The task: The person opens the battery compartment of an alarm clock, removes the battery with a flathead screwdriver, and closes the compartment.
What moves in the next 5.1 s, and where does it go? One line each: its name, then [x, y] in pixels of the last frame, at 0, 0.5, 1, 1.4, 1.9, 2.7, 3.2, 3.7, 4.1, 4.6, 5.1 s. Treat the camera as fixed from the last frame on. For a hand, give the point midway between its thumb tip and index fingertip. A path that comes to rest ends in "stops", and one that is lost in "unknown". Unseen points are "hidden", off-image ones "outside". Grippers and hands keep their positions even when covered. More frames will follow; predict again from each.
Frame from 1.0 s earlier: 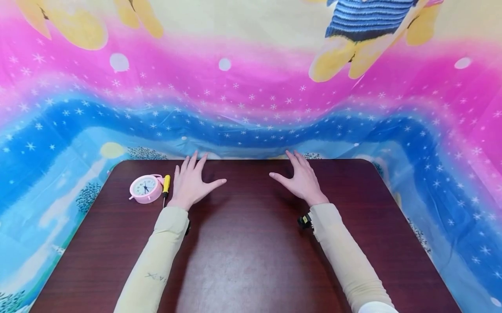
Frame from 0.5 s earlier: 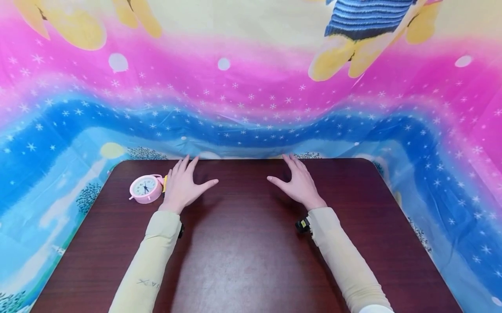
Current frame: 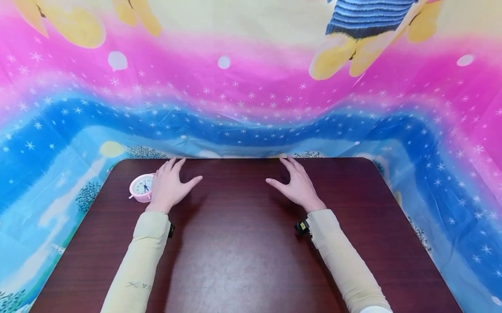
pink alarm clock: [144, 188] [144, 188] [144, 188] [148, 187] [147, 187] [146, 188] [144, 188] [142, 182] [148, 176] [163, 174] [178, 171]
left hand: [194, 167] [175, 168] [156, 172] [146, 175] [146, 186] [140, 183] [132, 184] [129, 176] [137, 170] [152, 167] [168, 165]

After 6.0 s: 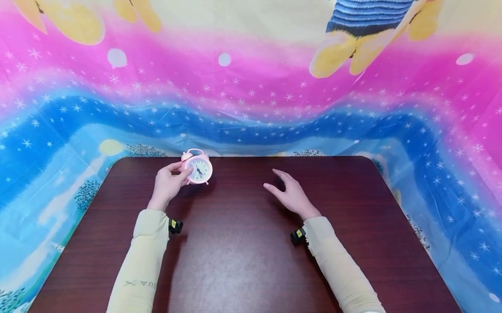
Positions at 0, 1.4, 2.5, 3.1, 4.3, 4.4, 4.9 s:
pink alarm clock: [198, 169] [223, 172] [240, 177] [248, 179] [253, 182] [253, 181] [255, 178]
left hand: [190, 165] [215, 169] [233, 174] [241, 176] [244, 180] stops
right hand: [272, 177] [265, 174] [261, 177] [262, 178] [262, 183] [263, 182] [265, 179]

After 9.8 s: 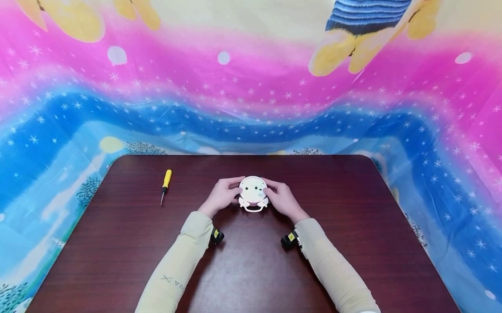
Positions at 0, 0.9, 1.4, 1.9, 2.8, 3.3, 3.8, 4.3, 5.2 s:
left hand: [246, 184] [244, 185] [244, 185] [245, 185] [227, 168] [220, 165] [245, 183] [250, 189] [251, 190]
right hand: [265, 183] [263, 184] [257, 189] [254, 190] [255, 191] [254, 190] [254, 190] [255, 190] [259, 181]

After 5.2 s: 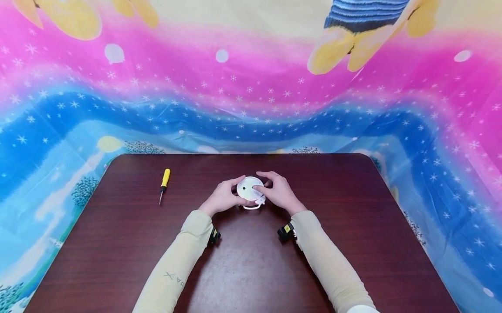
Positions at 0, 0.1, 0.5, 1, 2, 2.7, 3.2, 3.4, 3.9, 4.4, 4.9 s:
small white battery cover: [249, 183] [249, 183] [249, 183] [248, 183] [249, 182] [250, 180] [258, 178] [264, 177] [273, 174] [283, 172] [292, 170]
right hand: [257, 180] [257, 181] [253, 183] [251, 183] [252, 183] [257, 179] [264, 177] [268, 176] [278, 173] [288, 170] [297, 168]

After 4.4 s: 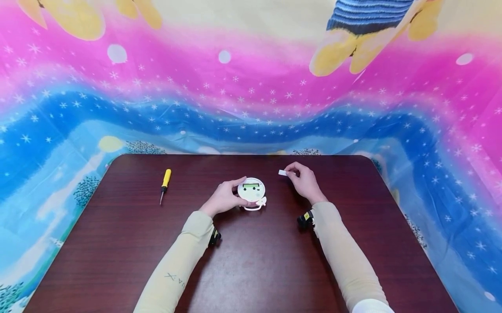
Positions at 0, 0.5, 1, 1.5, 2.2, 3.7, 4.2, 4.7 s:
small white battery cover: [284, 173] [293, 171] [295, 176] [296, 182] [296, 182] [294, 182] hidden hidden
right hand: [289, 171] [298, 170] [301, 175] [302, 180] [302, 181] [295, 168] [288, 167] [280, 169]

